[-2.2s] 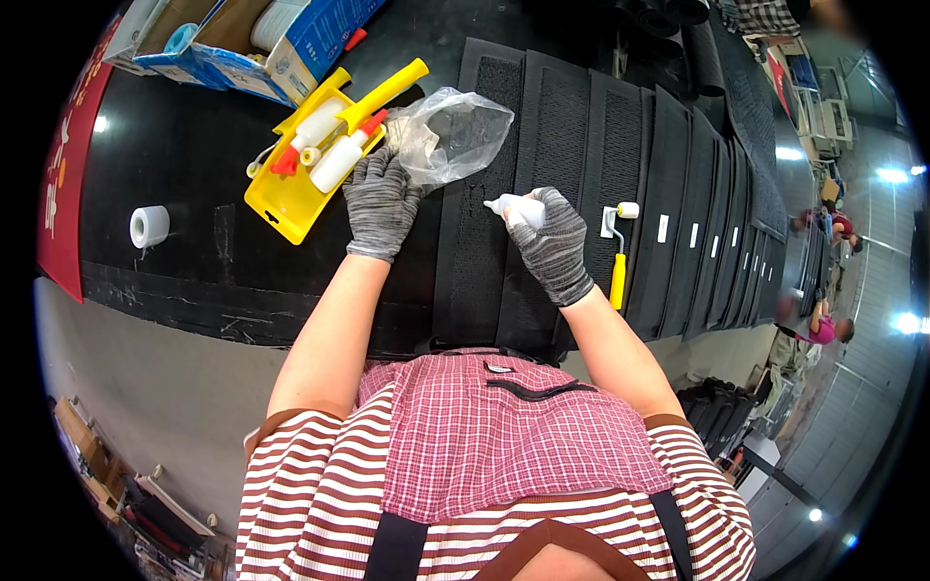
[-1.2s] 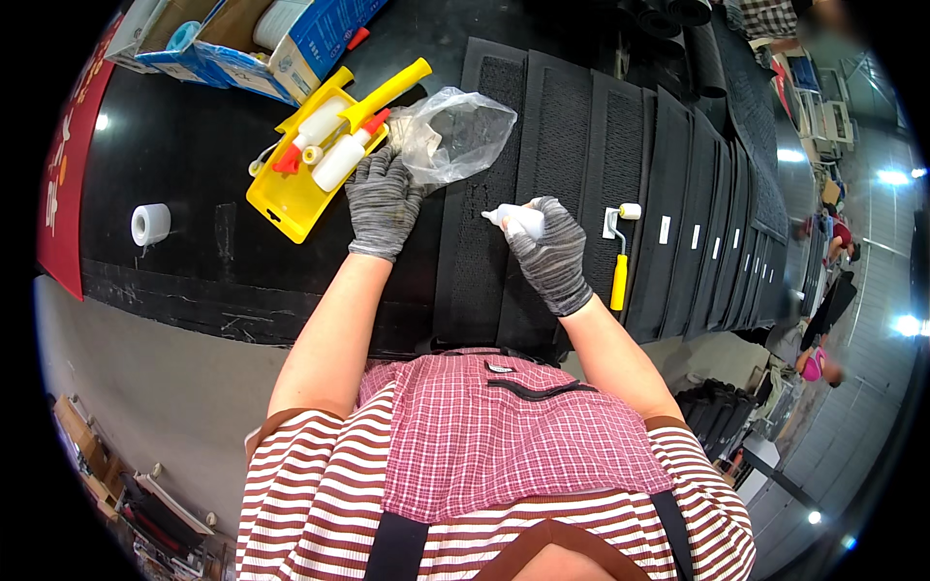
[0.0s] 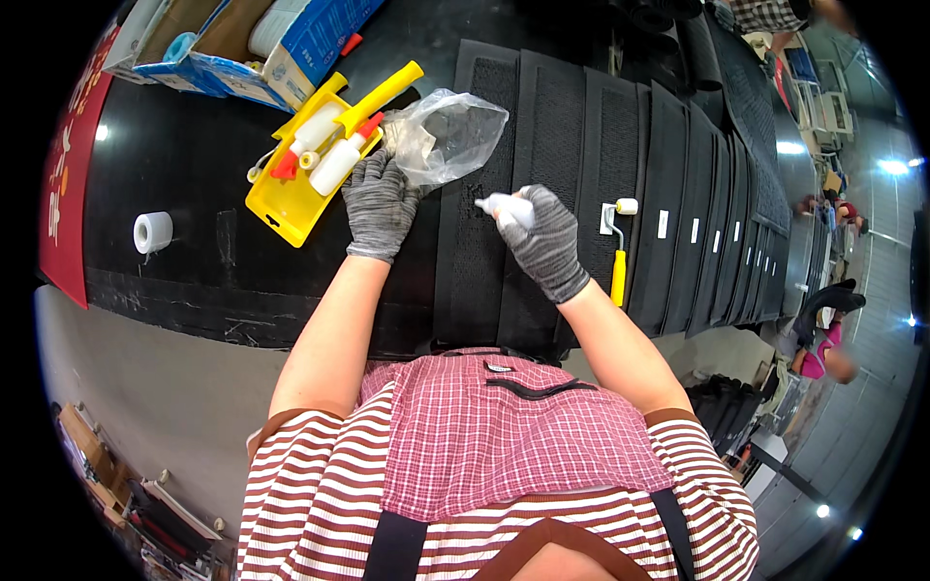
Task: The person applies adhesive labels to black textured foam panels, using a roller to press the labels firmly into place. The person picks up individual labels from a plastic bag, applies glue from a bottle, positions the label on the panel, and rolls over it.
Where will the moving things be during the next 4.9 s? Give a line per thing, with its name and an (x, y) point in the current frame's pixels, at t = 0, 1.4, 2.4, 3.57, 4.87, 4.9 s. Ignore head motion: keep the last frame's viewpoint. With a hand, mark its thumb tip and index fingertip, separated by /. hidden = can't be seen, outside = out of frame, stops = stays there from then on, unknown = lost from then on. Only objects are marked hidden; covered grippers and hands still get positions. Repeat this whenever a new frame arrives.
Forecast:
white glue bottle: (509, 208) (661, 282) stops
small white label: hidden hidden (456, 154) (477, 248) (476, 202) (476, 202)
left hand: (413, 186)/(395, 167) (406, 194)/(394, 173) (412, 172)/(399, 154) (449, 238)/(447, 223) (438, 243)/(444, 226) (437, 243)/(443, 226)
right hand: (499, 209)/(515, 194) (470, 167)/(461, 151) (470, 149)/(471, 140) (489, 245)/(492, 238) (505, 198)/(514, 186) (517, 200)/(527, 187)

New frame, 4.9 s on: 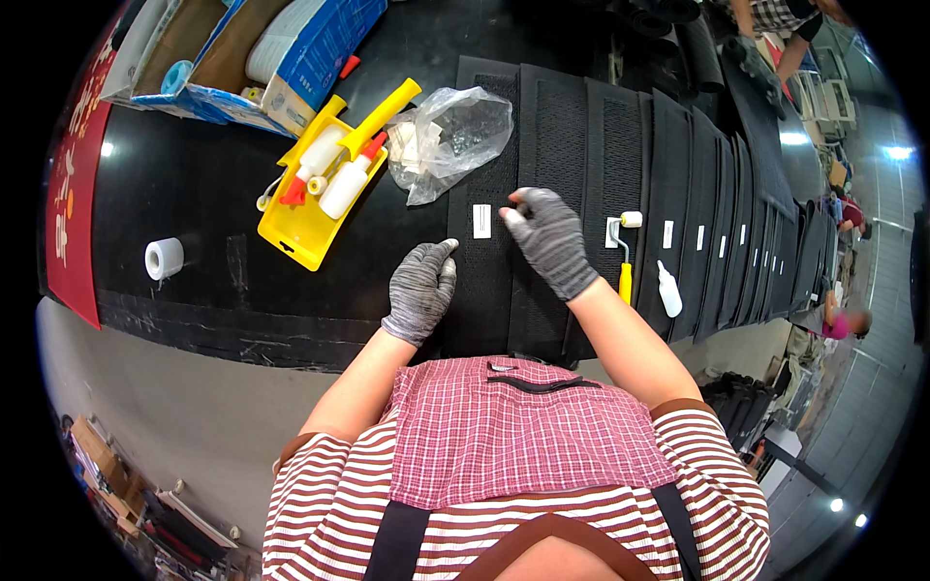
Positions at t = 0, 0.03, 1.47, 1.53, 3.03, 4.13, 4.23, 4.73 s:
white glue bottle: (668, 290) (668, 290) (668, 290) (668, 290) (668, 290) (643, 263) (651, 260) (620, 262)
small roller with yellow handle: (626, 266) (626, 266) (501, 239) (500, 265) (639, 337) (672, 285) (680, 282) (640, 311)
clear plastic bag of labels: (448, 141) (448, 141) (448, 141) (448, 141) (461, 140) (281, 302) (257, 288) (218, 153)
left hand: (447, 261)/(451, 244) (446, 261)/(451, 244) (442, 258)/(451, 241) (441, 258)/(451, 242) (409, 190)/(404, 141) (289, 320)/(273, 312) (265, 308)/(251, 294) (224, 170)/(215, 148)
right hand: (510, 214)/(519, 202) (522, 215)/(532, 202) (502, 249)/(507, 215) (503, 273)/(508, 237) (587, 327)/(593, 307) (645, 276)/(654, 257) (650, 274)/(659, 256) (618, 285)/(628, 249)

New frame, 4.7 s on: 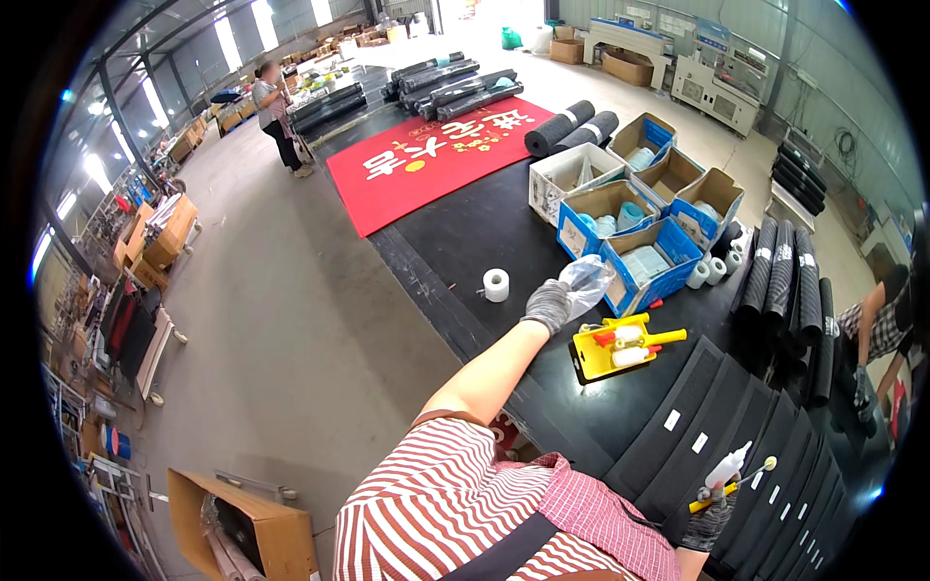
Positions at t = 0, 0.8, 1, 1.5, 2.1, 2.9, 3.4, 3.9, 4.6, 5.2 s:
white glue bottle: (727, 466) (652, 412) (629, 407) (584, 356) (577, 361) (579, 344) (570, 327) (598, 348) (608, 391) (619, 417)
small roller with yellow handle: (729, 488) (678, 426) (669, 422) (657, 431) (625, 384) (626, 372) stops
red bottle cap: (655, 304) (655, 304) (655, 304) (655, 304) (655, 304) (646, 303) (651, 307) (660, 313) (667, 378) (658, 421)
left hand: (583, 294)/(578, 279) (648, 429)/(653, 414) (629, 423)/(626, 405) (584, 368)/(574, 352) (579, 372)/(571, 356) (580, 358)/(577, 338) (573, 334)/(566, 315) (597, 360)/(594, 339) (602, 403)/(608, 382) (615, 430)/(622, 410)
right hand: (719, 482)/(731, 467) (655, 433)/(667, 413) (642, 431)/(649, 413) (636, 439)/(636, 433) (615, 394)/(618, 385) (650, 319)/(648, 311) (653, 318)/(652, 317) (665, 319)/(663, 313) (656, 388)/(662, 370) (655, 419)/(663, 417)

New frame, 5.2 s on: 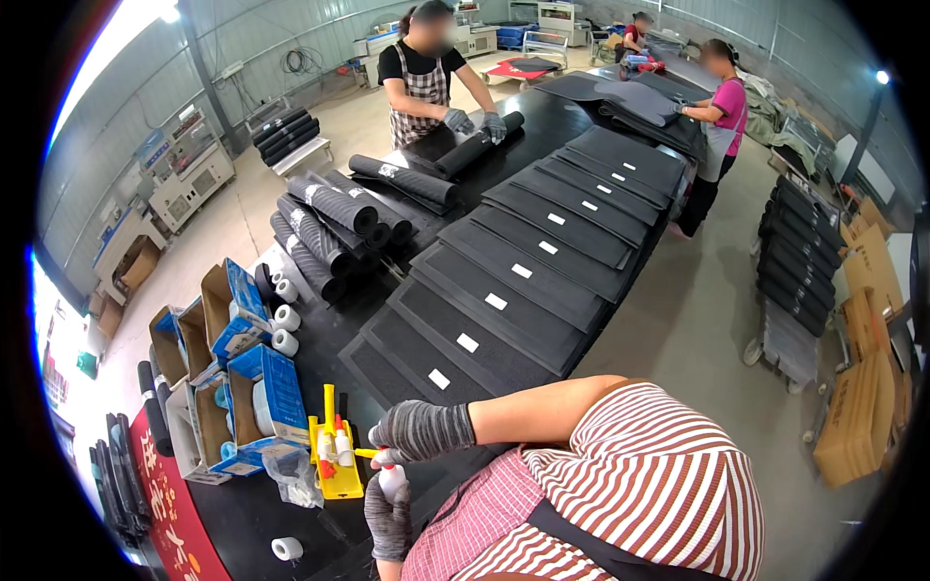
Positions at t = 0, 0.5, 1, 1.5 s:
white glue bottle: (392, 481) (409, 463) (423, 453) (405, 442)
red bottle cap: (387, 463) (402, 441) (411, 439) (388, 424)
left hand: (404, 487)/(387, 473) (421, 477)/(402, 462) (435, 465)/(414, 450) (417, 452)/(401, 439)
right hand: (385, 464)/(389, 448) (409, 449)/(398, 441) (415, 440)/(410, 434) (409, 446)/(390, 427)

